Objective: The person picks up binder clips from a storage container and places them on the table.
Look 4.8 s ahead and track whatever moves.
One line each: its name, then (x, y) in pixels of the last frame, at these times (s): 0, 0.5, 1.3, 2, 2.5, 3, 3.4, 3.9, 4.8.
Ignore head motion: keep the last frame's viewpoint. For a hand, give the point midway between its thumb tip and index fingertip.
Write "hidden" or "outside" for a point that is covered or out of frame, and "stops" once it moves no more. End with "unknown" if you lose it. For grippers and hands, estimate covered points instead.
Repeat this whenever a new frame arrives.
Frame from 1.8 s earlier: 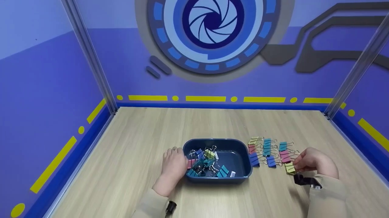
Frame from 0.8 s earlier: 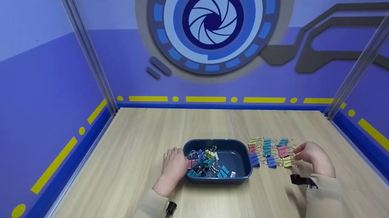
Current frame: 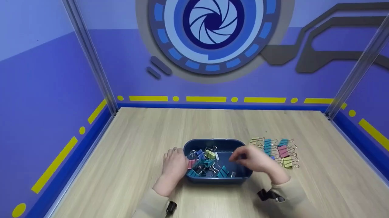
teal binder clip: (223, 172) (223, 173) (227, 163) (231, 161) (225, 165) (224, 164) (223, 162) (226, 158) (261, 156)
right hand: (236, 163) (225, 171) (231, 159) (236, 155) (232, 164) (230, 164) (229, 163) (233, 158) (266, 157)

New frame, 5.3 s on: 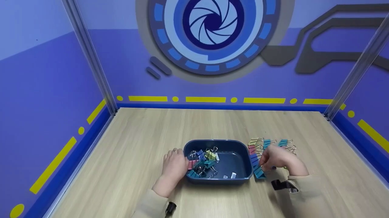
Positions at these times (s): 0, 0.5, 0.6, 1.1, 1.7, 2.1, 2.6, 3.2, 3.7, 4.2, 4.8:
teal binder clip: (208, 163) (208, 163) (208, 163) (208, 163) (208, 163) (208, 163) (208, 163) (208, 164) (215, 162) (221, 159) (241, 150)
right hand: (264, 170) (263, 167) (263, 166) (264, 162) (246, 145) (227, 152) (218, 162) (216, 165) (221, 162) (229, 159) (248, 149)

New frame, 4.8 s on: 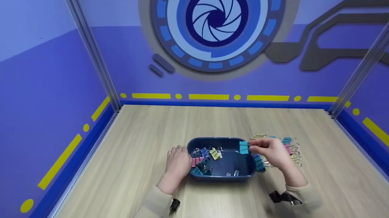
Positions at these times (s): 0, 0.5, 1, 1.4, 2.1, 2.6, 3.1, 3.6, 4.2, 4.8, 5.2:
teal binder clip: (244, 148) (268, 149) (279, 166) (278, 171) stops
right hand: (251, 147) (275, 150) (285, 167) (284, 172) (284, 168) (278, 156) (248, 149) (227, 148) (222, 153) stops

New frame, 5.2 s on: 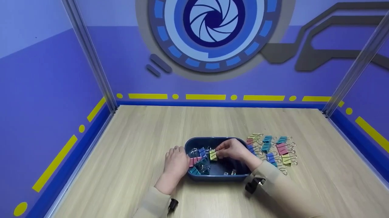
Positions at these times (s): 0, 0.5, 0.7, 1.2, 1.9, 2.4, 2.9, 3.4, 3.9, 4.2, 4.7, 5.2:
yellow binder clip: (213, 156) (217, 151) (222, 151) (252, 152) (284, 160) (294, 167) (298, 173) (288, 169) stops
right hand: (218, 155) (223, 152) (229, 150) (259, 153) (291, 162) (302, 168) (305, 172) (295, 169) (299, 165) (298, 155) (262, 144) (229, 146)

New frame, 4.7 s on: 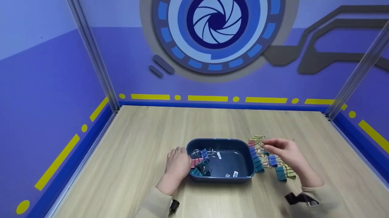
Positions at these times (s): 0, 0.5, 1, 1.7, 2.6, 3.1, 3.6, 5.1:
blue binder clip: (204, 154) (204, 154) (204, 154) (206, 154) (211, 153) (217, 152) (229, 152) (262, 181)
right hand: (265, 147) (231, 148) (218, 150) (212, 154) (219, 154) (225, 152) (237, 152) (270, 181)

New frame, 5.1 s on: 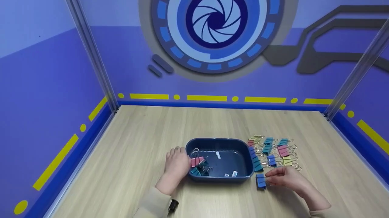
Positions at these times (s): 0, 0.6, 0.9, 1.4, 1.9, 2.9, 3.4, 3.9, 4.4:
teal binder clip: (202, 166) (202, 166) (202, 166) (202, 166) (203, 166) (218, 164) (217, 166) (217, 166) (218, 160)
right hand: (269, 180) (267, 172) (266, 160) (237, 156) (215, 168) (227, 160) (223, 161) (223, 165) (225, 160)

